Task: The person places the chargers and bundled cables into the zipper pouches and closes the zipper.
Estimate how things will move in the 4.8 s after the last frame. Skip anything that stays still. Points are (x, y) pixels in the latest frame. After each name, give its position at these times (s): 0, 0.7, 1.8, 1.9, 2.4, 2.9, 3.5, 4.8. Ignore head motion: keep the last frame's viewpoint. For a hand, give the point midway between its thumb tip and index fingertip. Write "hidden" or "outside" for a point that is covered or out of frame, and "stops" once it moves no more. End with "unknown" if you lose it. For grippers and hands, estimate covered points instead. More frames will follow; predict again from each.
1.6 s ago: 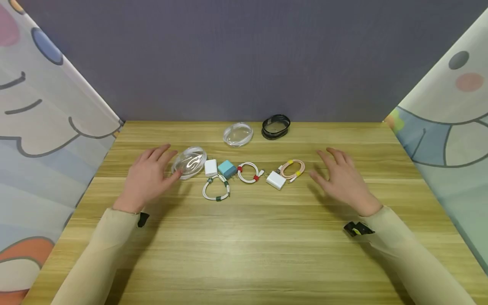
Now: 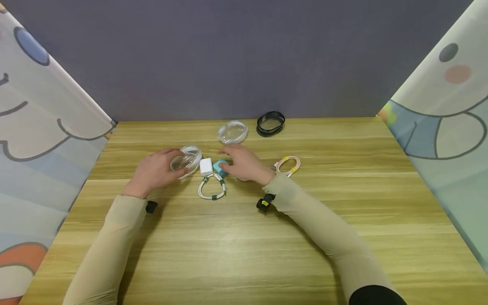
white charger: (206, 167) (206, 167) (207, 165) (207, 165) (208, 159) (203, 158) (196, 161) (194, 164)
left hand: (181, 163) (179, 158) (170, 153) (170, 152) (171, 152) stops
right hand: (215, 159) (201, 163) (204, 166) (204, 166) (205, 158) (200, 158) (191, 161) (195, 161)

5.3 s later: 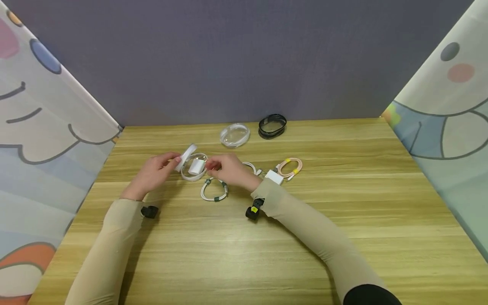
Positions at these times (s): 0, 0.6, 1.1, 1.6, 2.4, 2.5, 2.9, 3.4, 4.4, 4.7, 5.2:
coiled white cable with green ties: (214, 190) (214, 190) (214, 190) (214, 189) (215, 193) (216, 194) (217, 191) (212, 178) (199, 165) stops
right hand: (203, 172) (216, 184) (221, 191) (220, 195) (223, 186) (222, 186) (223, 181) (220, 171) (207, 162) (204, 163) (201, 166)

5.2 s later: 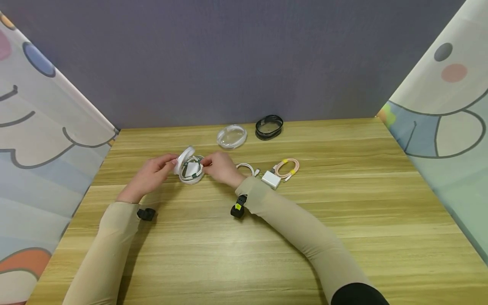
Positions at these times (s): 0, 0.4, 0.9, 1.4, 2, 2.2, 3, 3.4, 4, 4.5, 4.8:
clear round zipper pouch with white trim: (189, 166) (190, 166) (191, 167) (191, 167) (192, 168) (193, 168) (197, 167) (198, 169) (197, 176) (206, 189) (212, 192)
white charger: (193, 169) (193, 169) (193, 169) (193, 169) (193, 169) (193, 169) hidden hidden (199, 175) (208, 187) (213, 190)
coiled white cable with green ties: (193, 167) (193, 168) (193, 169) (192, 169) (194, 169) (194, 169) hidden hidden (199, 177) (208, 189) (213, 193)
left hand: (174, 160) (175, 160) (179, 165) (186, 167) (190, 172) (191, 174) (198, 168) (198, 172) (196, 186) (203, 203) (207, 207)
right hand: (197, 168) (195, 172) (196, 169) (200, 166) (213, 163) (217, 163) (225, 164) (226, 168) (223, 182) (224, 177) (222, 178)

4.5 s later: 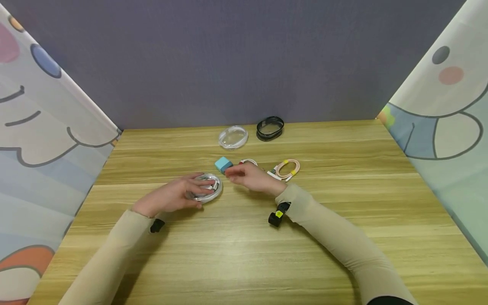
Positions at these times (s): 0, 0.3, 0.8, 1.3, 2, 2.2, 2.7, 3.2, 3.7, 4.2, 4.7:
clear round zipper pouch with white trim: (207, 188) (212, 191) (215, 194) (216, 196) (216, 196) stops
white charger: (209, 186) (214, 189) (216, 192) (217, 195) (218, 194) (217, 195) (218, 194) (218, 194) (216, 195) (217, 191) (217, 190)
coiled white cable with green ties: (209, 188) (214, 192) stops
left hand: (204, 202) (208, 206) (210, 210) (210, 213) (210, 210) (210, 211) (211, 210) (210, 207) stops
right hand: (225, 177) (223, 178) (220, 184) (221, 189) (224, 188) (224, 187) (225, 185) (225, 182) (227, 182) (226, 180) (230, 182)

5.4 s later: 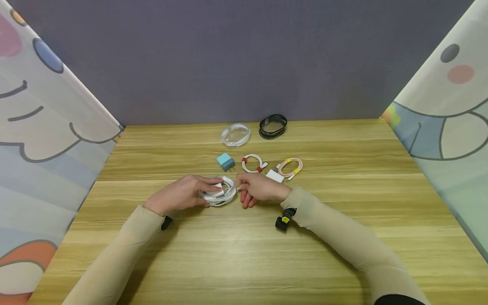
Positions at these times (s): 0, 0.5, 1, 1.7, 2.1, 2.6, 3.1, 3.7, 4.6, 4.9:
right hand: (238, 191) (236, 187) (234, 185) (235, 184) (236, 190) (235, 196) (235, 187) (234, 188) (234, 198) (231, 208)

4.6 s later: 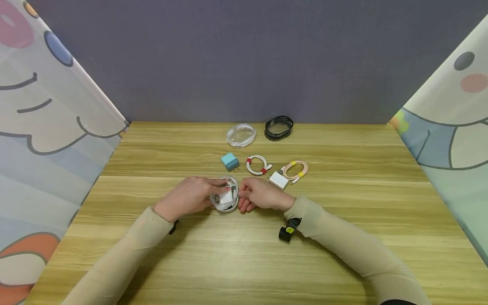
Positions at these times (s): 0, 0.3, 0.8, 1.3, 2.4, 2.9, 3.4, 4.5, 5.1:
clear round zipper pouch with white trim: (224, 194) (225, 193) (226, 191) (226, 191) (227, 189) (223, 189) (207, 180) (195, 168) (195, 168)
white charger: (226, 196) (226, 194) (227, 191) (228, 189) (229, 187) (225, 187) (208, 179) hidden hidden
coiled white cable with green ties: (224, 195) (224, 194) (226, 191) (227, 192) (228, 190) (224, 190) (208, 181) hidden hidden
left hand: (218, 197) (220, 197) (215, 197) (221, 200) (221, 196) (215, 196) (198, 189) (201, 157) (230, 135)
right hand: (238, 198) (235, 209) (239, 199) (241, 186) (237, 206) (239, 203) (245, 190) (249, 167) (236, 154)

